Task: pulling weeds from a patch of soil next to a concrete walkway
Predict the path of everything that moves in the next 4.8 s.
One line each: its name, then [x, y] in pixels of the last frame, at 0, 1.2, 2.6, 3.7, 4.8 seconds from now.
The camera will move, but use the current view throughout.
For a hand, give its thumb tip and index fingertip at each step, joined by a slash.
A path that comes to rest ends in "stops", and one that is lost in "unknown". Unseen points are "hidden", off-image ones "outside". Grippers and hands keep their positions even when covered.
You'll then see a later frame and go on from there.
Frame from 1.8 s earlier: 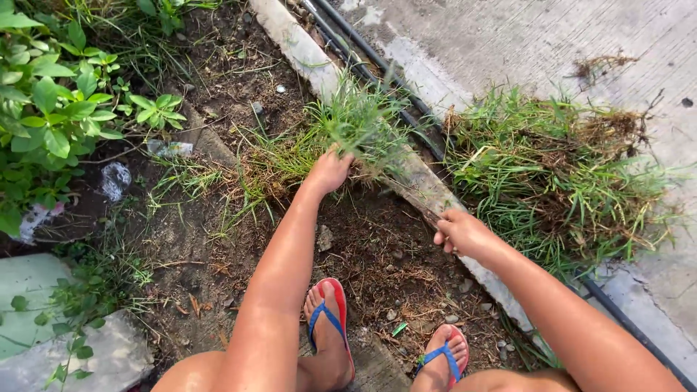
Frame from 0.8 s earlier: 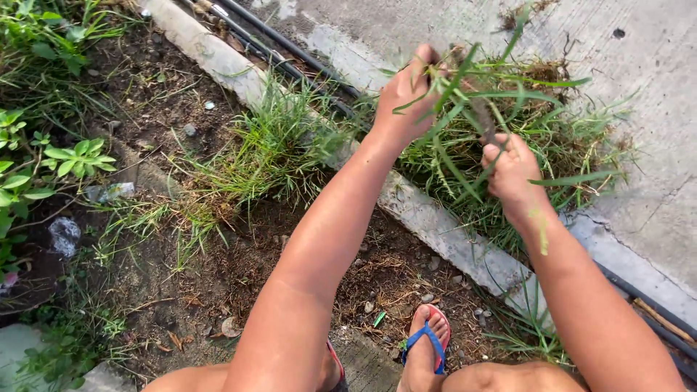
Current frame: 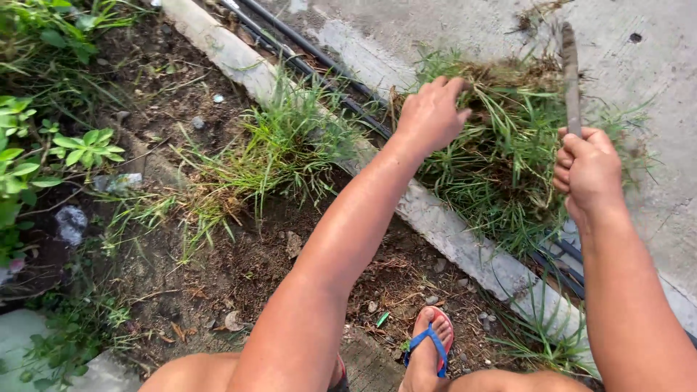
long soil-stained knife: [572, 93] [263, 196] [232, 200] [249, 212] [241, 227]
small brown clump of roots: hidden [200, 184] [197, 183] [195, 202] [176, 181]
left hand: [468, 114]/[461, 87] [229, 200]/[225, 204] [208, 196]/[209, 197] [194, 208]/[193, 213] [152, 183]/[155, 185]
right hand: [570, 135]/[570, 131] [281, 206]/[289, 201] [244, 213]/[240, 199] [261, 223]/[267, 215] [255, 237]/[261, 231]

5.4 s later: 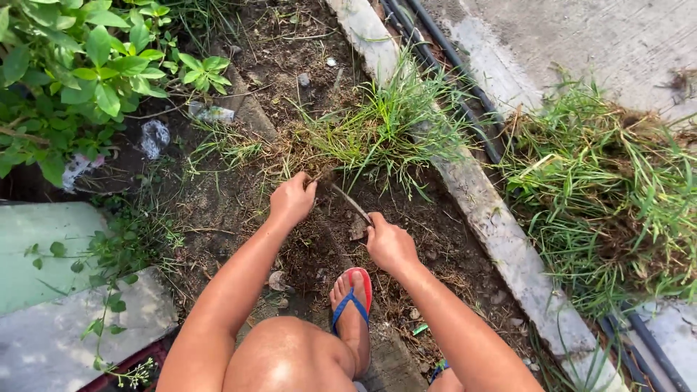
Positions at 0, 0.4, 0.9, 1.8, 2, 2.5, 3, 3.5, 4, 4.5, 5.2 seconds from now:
long soil-stained knife: [355, 206] [390, 184] [513, 170] outside outside outside outside [550, 158] [419, 186] [398, 173] [386, 161]
small brown clump of roots: [319, 174] [345, 158] [477, 130] outside outside outside hidden hidden hidden hidden hidden
left hand: [314, 183]/[307, 185] [335, 164]/[326, 158] [462, 136]/[457, 124] outside outside [654, 128]/[664, 119] [483, 116]/[484, 97] [349, 154]/[346, 144] [345, 188]/[344, 178] [355, 173]/[362, 156] [359, 156]/[359, 159]
right hand: [370, 228]/[373, 221] [405, 209]/[406, 196] [527, 198]/[525, 182] outside outside outside outside [568, 190]/[577, 164] [439, 203]/[443, 196] [408, 191]/[412, 183] [398, 187]/[397, 167]

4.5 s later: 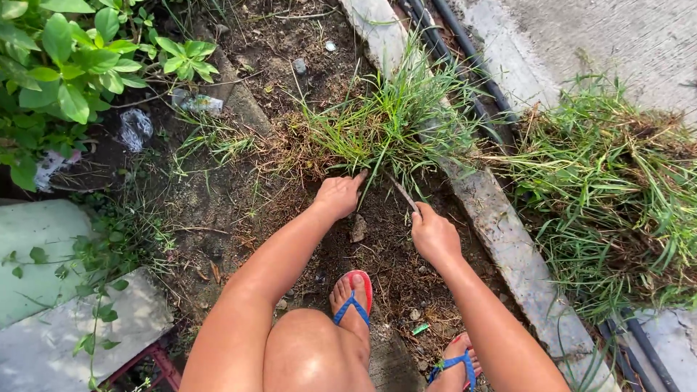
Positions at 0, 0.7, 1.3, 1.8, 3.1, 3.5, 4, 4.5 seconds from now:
long soil-stained knife: [404, 194] [391, 179] [386, 209] [382, 211] [645, 195] outside [664, 198] [446, 193]
small weed scrap: hidden hidden hidden [344, 181] [597, 172] outside hidden hidden
left hand: [356, 188]/[363, 170] [359, 167]/[359, 170] [351, 184]/[350, 184] [343, 190]/[338, 186] [586, 183]/[574, 178] outside [579, 170]/[593, 144] [365, 167]/[356, 155]
right hand: [415, 214]/[418, 204] [403, 209]/[402, 186] [405, 246]/[400, 215] [397, 237]/[399, 217] [655, 247]/[649, 232] outside [658, 254]/[653, 239] [470, 226]/[469, 222]

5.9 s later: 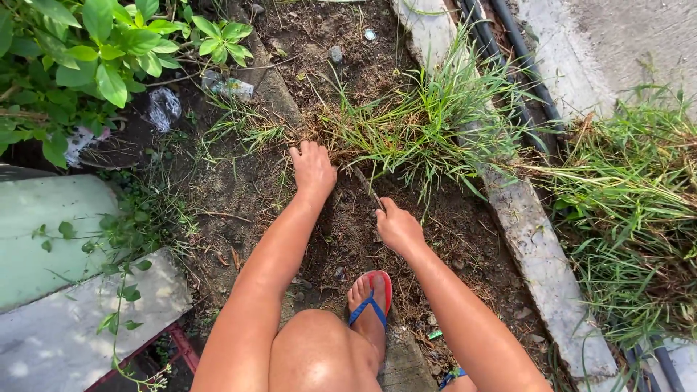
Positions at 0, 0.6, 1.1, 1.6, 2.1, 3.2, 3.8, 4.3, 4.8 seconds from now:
long soil-stained knife: [370, 189] [350, 193] [350, 186] [375, 204] [578, 194] outside [502, 201] outside outside
tuft of dry fibrous roots: [316, 136] [317, 146] [307, 138] [328, 161] [563, 140] hidden hidden hidden hidden
left hand: [331, 166]/[317, 156] [309, 161]/[307, 153] [291, 146]/[286, 145] [322, 178]/[315, 161] [551, 169]/[535, 154] outside [310, 273]/[294, 250] outside outside
right hand: [379, 210]/[384, 199] [361, 214]/[364, 204] [362, 216]/[365, 206] [387, 236]/[391, 227] [583, 247]/[583, 238] outside [492, 271]/[498, 289] outside outside

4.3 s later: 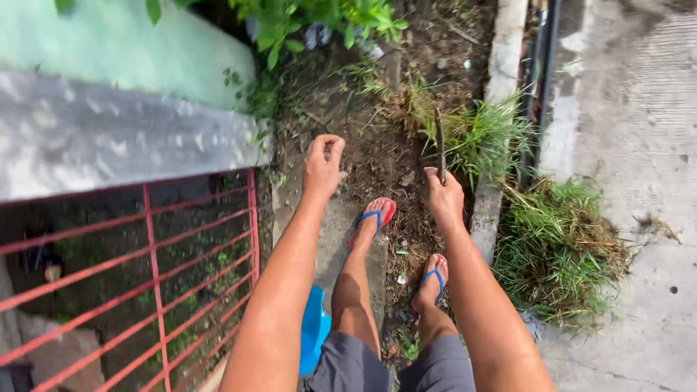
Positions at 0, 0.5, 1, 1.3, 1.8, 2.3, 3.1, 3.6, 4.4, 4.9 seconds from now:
long soil-stained knife: [440, 147] [346, 234] [319, 312] [305, 350] [353, 305] [371, 253] [416, 127] [500, 135] [494, 159] [486, 163]
blue plastic stool: [313, 329] [313, 329] [313, 329] [300, 355] [329, 297] [341, 258] [375, 242] stops
left hand: [339, 142]/[337, 141] [246, 292]/[246, 288] [266, 383]/[260, 381] outside [307, 341]/[291, 343] [329, 274]/[299, 277] [370, 139]/[348, 125] [454, 143]/[443, 127] [451, 146]/[445, 142] [455, 154]/[450, 147]
right hand: [428, 174]/[426, 173] [346, 254]/[344, 250] [325, 329]/[322, 323] [314, 367]/[312, 361] [359, 326]/[357, 316] [374, 274]/[371, 267] [413, 150]/[415, 140] [493, 152]/[494, 146] [493, 171]/[490, 174] [484, 176]/[481, 176]

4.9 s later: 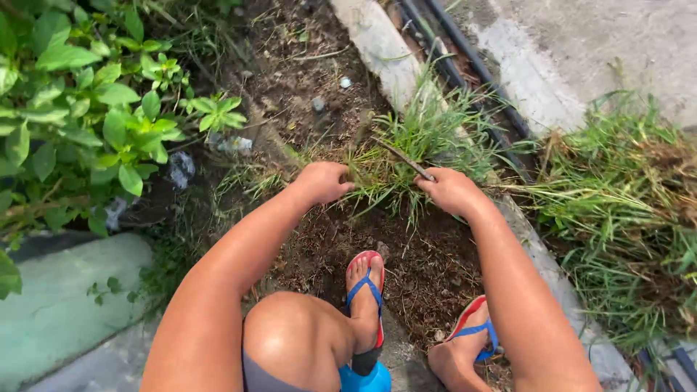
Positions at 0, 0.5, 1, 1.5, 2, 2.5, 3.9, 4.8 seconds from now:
long soil-stained knife: [406, 161] [360, 200] [359, 227] [347, 223] [344, 219] [340, 212] [336, 210] [399, 217]
grass tuft with muddy roots: hidden hidden [314, 172] [308, 161] [315, 173] [311, 164] [313, 165] [390, 161]
left hand: [355, 187]/[343, 180] [320, 209]/[319, 194] [321, 196]/[329, 188] [313, 172]/[313, 173] [326, 190]/[326, 186] [312, 181]/[320, 181] [296, 164]/[299, 163] [350, 154]/[345, 151]
right hand: [418, 184]/[418, 181] [366, 230]/[368, 228] [368, 247]/[374, 242] [356, 245]/[364, 237] [355, 243]/[362, 234] [351, 235]/[358, 224] [348, 236]/[354, 224] [418, 256]/[426, 231]

